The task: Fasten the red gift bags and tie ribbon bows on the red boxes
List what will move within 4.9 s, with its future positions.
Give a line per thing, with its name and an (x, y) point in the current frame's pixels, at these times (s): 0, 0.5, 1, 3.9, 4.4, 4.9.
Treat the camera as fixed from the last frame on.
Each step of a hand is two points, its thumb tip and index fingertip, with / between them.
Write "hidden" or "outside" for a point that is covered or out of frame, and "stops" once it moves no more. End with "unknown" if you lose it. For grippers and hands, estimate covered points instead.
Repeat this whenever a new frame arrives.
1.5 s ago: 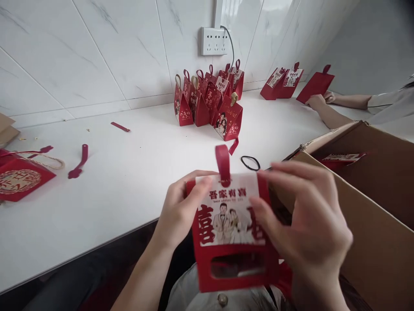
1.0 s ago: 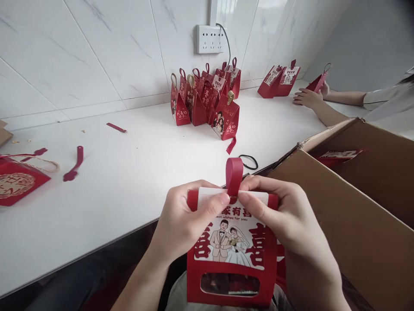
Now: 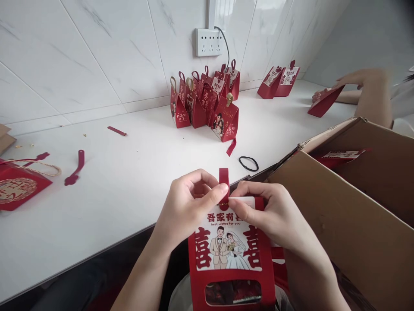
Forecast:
red box with ribbon bow and rope handle: (18, 187) (18, 187) (18, 187) (18, 187) (12, 189) (48, 156)
left hand: (229, 185)/(221, 191) (227, 183)/(223, 177) (227, 193)/(227, 195) (188, 189)/(194, 179) (9, 174)/outside (47, 164)/outside
right hand: (229, 201)/(230, 212) (229, 203)/(229, 212) (232, 195)/(230, 200) unknown

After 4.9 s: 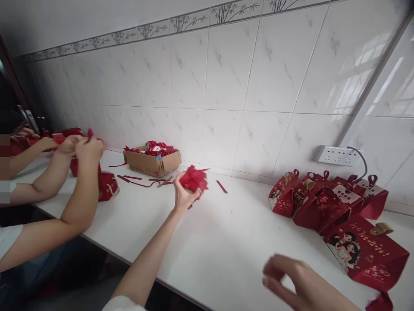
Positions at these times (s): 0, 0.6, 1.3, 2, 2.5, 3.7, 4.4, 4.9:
red box with ribbon bow and rope handle: (193, 181) (252, 216) (264, 227) (262, 222) (261, 220) (261, 222) stops
left hand: (197, 189)/(180, 173) (250, 225)/(247, 192) (261, 240)/(253, 198) (254, 226)/(252, 197) (250, 216)/(254, 216) (254, 218)/(253, 218) (247, 211)/(254, 216) (246, 209)/(251, 213)

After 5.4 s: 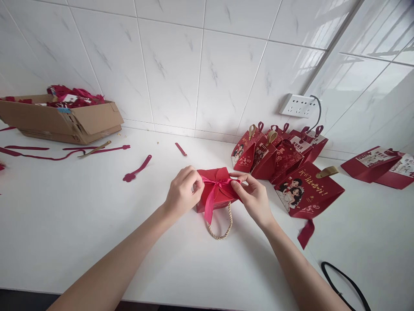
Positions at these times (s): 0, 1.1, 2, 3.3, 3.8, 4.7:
red box with ribbon bow and rope handle: (216, 190) (219, 197) (221, 177) (217, 182) stops
left hand: (195, 180)/(197, 189) (213, 181)/(206, 194) (211, 177)/(206, 183) (201, 171)/(201, 175) (201, 171)/(200, 177) (203, 174)/(200, 178)
right hand: (233, 180)/(237, 188) (235, 178)/(239, 187) (237, 182)/(244, 193) (235, 178)/(240, 190) (239, 175)/(239, 179) (220, 199)/(232, 164)

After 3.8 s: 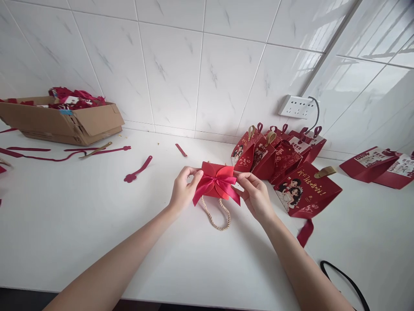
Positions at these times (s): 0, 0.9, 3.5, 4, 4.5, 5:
right hand: (239, 175)/(238, 179) (220, 199)/(232, 164) unknown

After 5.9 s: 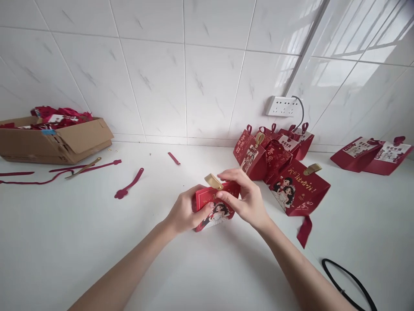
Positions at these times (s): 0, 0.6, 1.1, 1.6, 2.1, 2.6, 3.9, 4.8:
small red wedding bag with gold loop: (214, 206) (214, 209) (215, 239) (224, 221) (205, 183) (198, 184) (213, 186) (221, 166)
left hand: (213, 202)/(211, 200) (212, 205)/(209, 202) (198, 189)/(216, 204) unknown
right hand: (218, 189)/(220, 178) (220, 186)/(219, 188) (236, 185)/(234, 189) (230, 176)/(222, 177) (228, 173)/(214, 176) (222, 186)/(214, 185) (224, 177)/(215, 182) (228, 185)/(227, 183)

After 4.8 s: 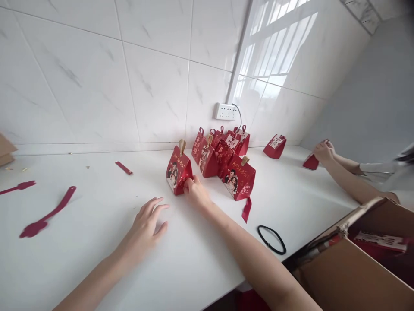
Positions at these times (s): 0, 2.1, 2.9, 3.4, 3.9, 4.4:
small red wedding bag with gold loop: (179, 171) (192, 158) stops
larger red bride-and-groom bag with gold loop: (239, 179) (175, 194) (166, 188) (168, 183) (235, 156) (232, 171)
left hand: (163, 222)/(168, 210) (159, 206)/(178, 210) (155, 209)/(161, 190) (147, 201)/(150, 188) (156, 208)/(160, 204) (161, 211)/(165, 209)

